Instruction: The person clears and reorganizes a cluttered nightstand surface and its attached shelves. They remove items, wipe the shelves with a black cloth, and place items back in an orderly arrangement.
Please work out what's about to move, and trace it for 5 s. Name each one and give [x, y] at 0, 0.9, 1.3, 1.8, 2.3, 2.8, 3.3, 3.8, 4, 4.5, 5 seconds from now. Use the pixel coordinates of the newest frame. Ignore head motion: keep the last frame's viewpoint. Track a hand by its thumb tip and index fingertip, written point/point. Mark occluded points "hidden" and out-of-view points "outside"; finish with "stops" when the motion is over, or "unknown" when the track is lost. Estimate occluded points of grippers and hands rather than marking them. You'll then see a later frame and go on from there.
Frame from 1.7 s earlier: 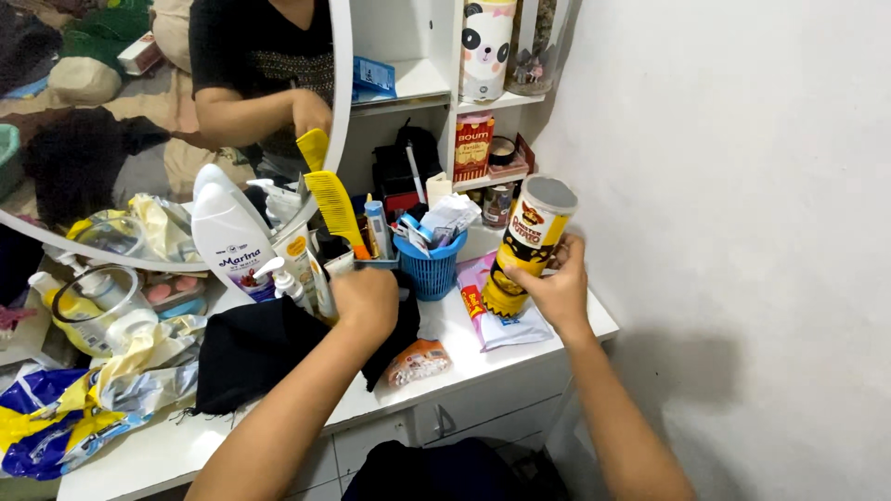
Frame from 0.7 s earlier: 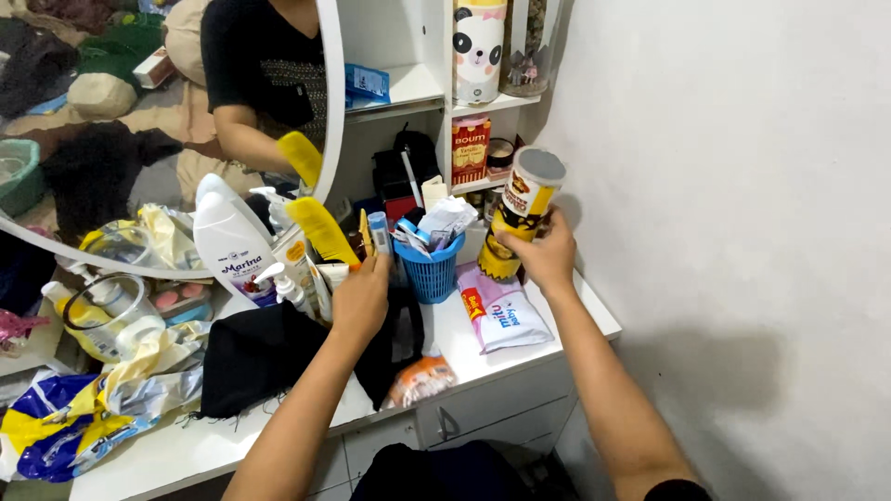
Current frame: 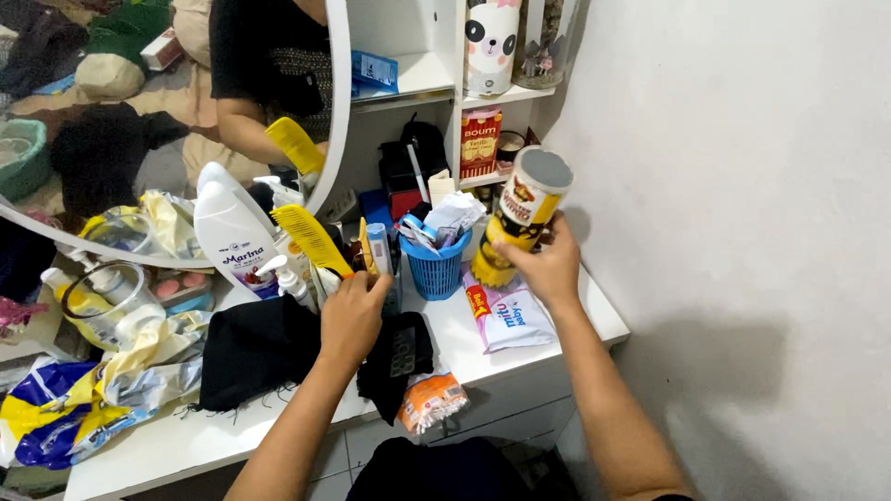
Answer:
yellow potato chip can: [518, 220] [432, 278] stops
small dark cosmetic bottle: hidden [528, 252] [532, 251] [468, 330] [446, 325] stops
pink heart-shaped eyelash case: hidden hidden hidden hidden hidden hidden [480, 116] [495, 246] [483, 290] [492, 307] [490, 299]
red and yellow Boum box: [479, 143] [479, 143] [479, 143] [479, 143] [479, 143] [479, 143] [479, 143] [479, 143] [479, 143] [471, 138] [508, 158]
left hand: [370, 300]/[385, 282] [379, 312]/[369, 293] [420, 341]/[406, 326] [464, 351]/[454, 321] [453, 338]/[431, 327] [444, 332]/[417, 326] [422, 336]/[401, 327] [418, 340]/[399, 332] [437, 346]/[419, 338] [508, 244]/[498, 210] [504, 261]/[486, 205]
right hand: [496, 245]/[528, 214] [495, 295]/[506, 255] [524, 264]/[534, 252] [470, 345]/[470, 339] [471, 349]/[467, 331] [459, 162]/[479, 110] [491, 136]/[493, 119] [513, 266]/[515, 250] [509, 312]/[502, 297] [462, 162]/[479, 115] [500, 167]/[544, 126]

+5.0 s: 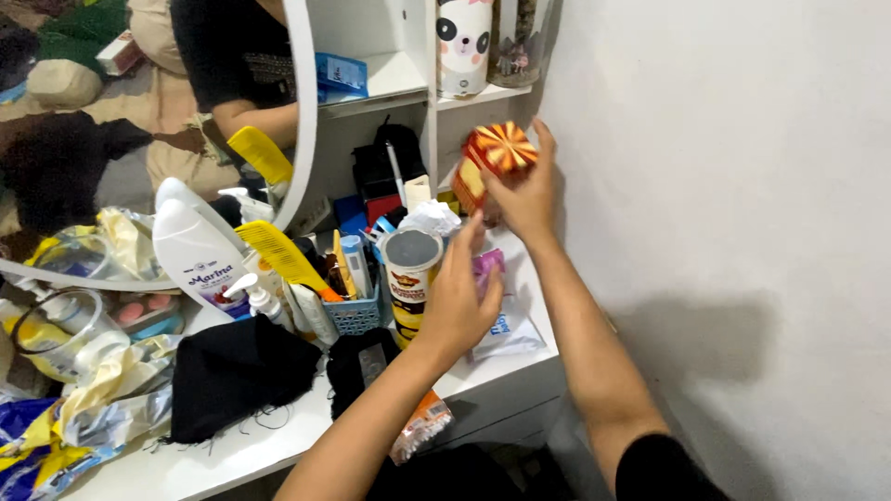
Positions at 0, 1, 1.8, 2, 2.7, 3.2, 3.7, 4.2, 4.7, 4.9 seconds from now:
small black wiping cloth: [359, 372] [359, 372] [359, 372] [359, 372] [359, 372] [385, 382] [382, 405] [442, 436] [548, 355] [579, 310]
pink heart-shaped eyelash case: [480, 311] [475, 295] [463, 304] [463, 319] [488, 332] stops
red and yellow Boum box: [493, 167] [560, 281] stops
pink makeup palette: hidden [491, 160] [471, 269] [470, 277] [492, 291] stops
round black cosmetic jar: hidden [478, 148] [460, 240] [454, 249] stops
flat red and cream card package: [513, 157] [513, 157] [513, 157] [513, 157] [523, 172] [494, 261] [499, 256] stops
clear plastic strip: [372, 365] [372, 365] [372, 365] [372, 365] [372, 365] [372, 365] [404, 385] [447, 369] [497, 351] [426, 364]
left hand: [493, 273]/[472, 216] [492, 336]/[485, 300] [502, 347]/[485, 327] [493, 350]/[480, 336] [481, 362]/[477, 339] [416, 394]/[390, 364] [368, 378]/[364, 365] [418, 401]/[391, 404] [487, 341]/[477, 342] [409, 368]/[408, 358]
right hand: [483, 174]/[527, 129] [467, 164]/[483, 135] [464, 286]/[480, 259] [467, 283]/[483, 261] [528, 175]/[534, 175] [509, 268]/[507, 260] [392, 413]/[400, 350] [448, 366]/[435, 338] [538, 303]/[543, 283] [604, 268]/[594, 252]

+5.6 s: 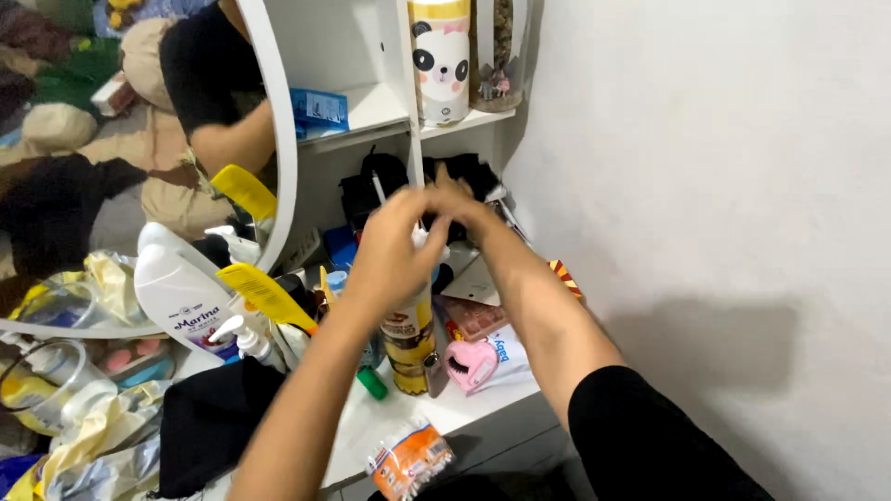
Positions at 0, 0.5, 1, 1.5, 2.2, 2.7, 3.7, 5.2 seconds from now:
small black wiping cloth: [464, 181] [476, 180] [453, 182] [460, 162] [527, 174] [490, 184] [491, 148] [536, 170]
left hand: [443, 222]/[446, 209] [446, 166]/[457, 152] [412, 160]/[422, 123] [412, 161]/[424, 126] [412, 164]/[424, 126] [411, 173]/[421, 127] [405, 163]/[424, 124] [438, 143]/[445, 96]
right hand: [427, 175]/[443, 164] [441, 182]/[447, 170] [431, 200]/[430, 189] [433, 181]/[434, 159] [492, 167]/[495, 162] [495, 214]/[475, 196] [518, 129]/[504, 118] [488, 113]/[528, 89]

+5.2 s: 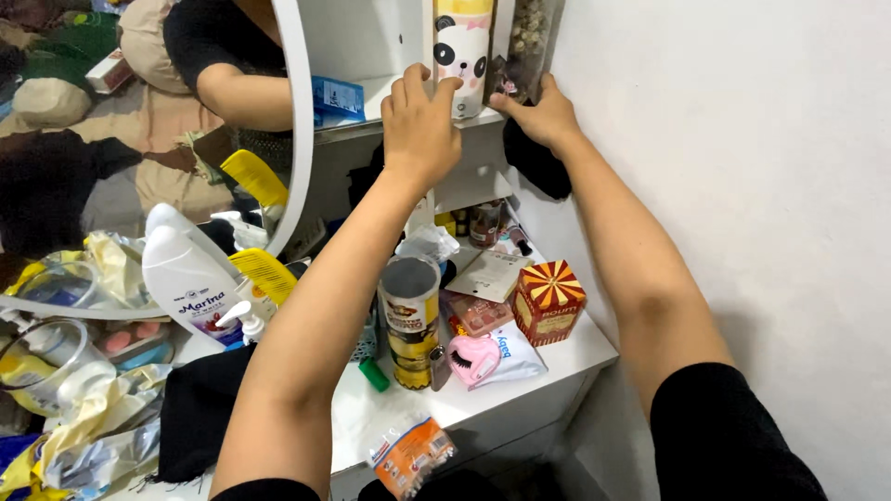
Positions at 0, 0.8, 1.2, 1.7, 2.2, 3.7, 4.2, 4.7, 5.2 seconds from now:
small black wiping cloth: [536, 160] [543, 194] [479, 172] [471, 174] [473, 166] [587, 285] [571, 293] [503, 251] [523, 307]
red and yellow Boum box: [548, 303] [548, 303] [548, 303] [548, 303] [548, 303] [574, 353] [585, 349] [568, 229] [462, 176]
left hand: [445, 128]/[454, 81] [433, 144]/[441, 87] [429, 137]/[431, 111] [413, 146]/[417, 136] [407, 142]/[412, 129] [555, 282]/[572, 247] [597, 294]/[569, 260] [502, 235]/[485, 235] [515, 289]/[502, 296]
right hand: [493, 101]/[532, 80] [501, 170]/[539, 129] [433, 179]/[441, 178] [439, 202]/[448, 204] [445, 188]/[451, 184] [566, 311]/[592, 274] [537, 325]/[615, 272] [537, 245]/[589, 196] [468, 162]/[491, 134]

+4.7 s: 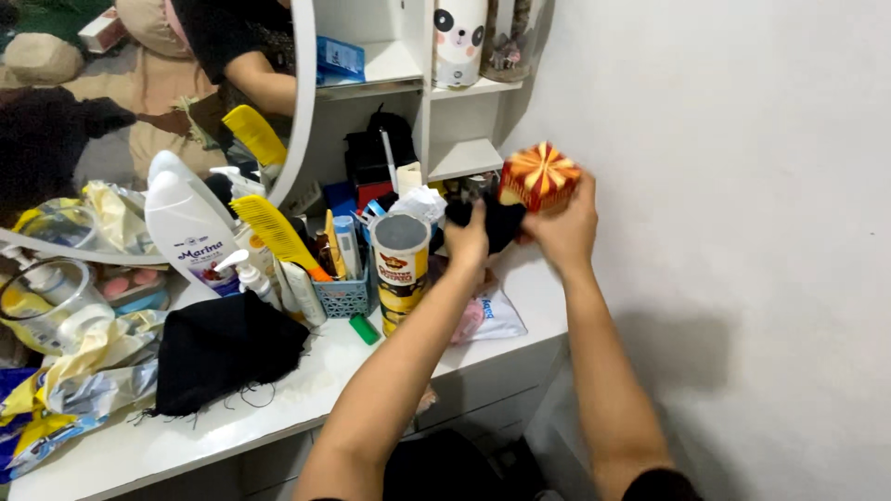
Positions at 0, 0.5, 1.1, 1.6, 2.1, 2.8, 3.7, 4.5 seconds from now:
small black wiping cloth: [487, 223] [504, 275] [503, 274] [497, 277] [510, 257] [510, 270] [520, 277] [520, 277]
red and yellow Boum box: [537, 184] [452, 148] [464, 135] [450, 131] stops
left hand: [487, 206]/[472, 209] [498, 259]/[486, 267] [499, 257]/[499, 262] [494, 261]/[489, 263] [506, 256]/[477, 250] [431, 263]/[410, 235] [428, 274]/[392, 233] [429, 271]/[389, 237]
right hand: [516, 210]/[565, 166] [458, 138]/[481, 113] [474, 145]/[480, 138] [455, 153]/[475, 141] [511, 277]/[501, 248] [486, 282]/[497, 255] [463, 254]/[465, 208] [474, 307]/[447, 253]

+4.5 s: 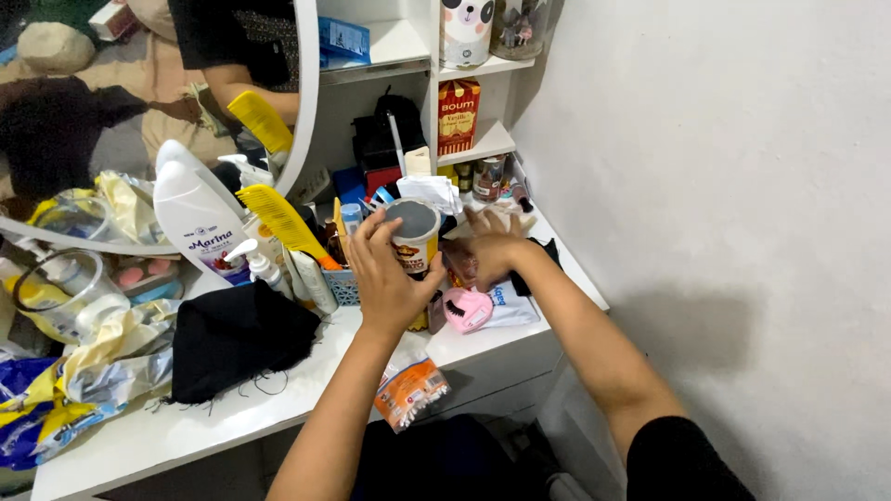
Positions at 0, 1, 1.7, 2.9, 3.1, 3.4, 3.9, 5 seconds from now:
pink makeup palette: [466, 262] [506, 154] [474, 99] [494, 213] [511, 176] [505, 120] [466, 95] [464, 83]
left hand: [438, 257]/[395, 222] [442, 257]/[398, 222] [442, 256]/[398, 221] [497, 249]/[484, 207] [526, 219]/[505, 181] [498, 142]/[490, 123] [476, 122]/[438, 109] [532, 251]/[510, 217]
right hand: [485, 292]/[457, 237] [502, 174]/[509, 135] [474, 131]/[481, 118] [497, 247]/[490, 208] [513, 210]/[508, 162] [513, 149]/[515, 110] [477, 104]/[493, 83] [508, 230]/[498, 220]

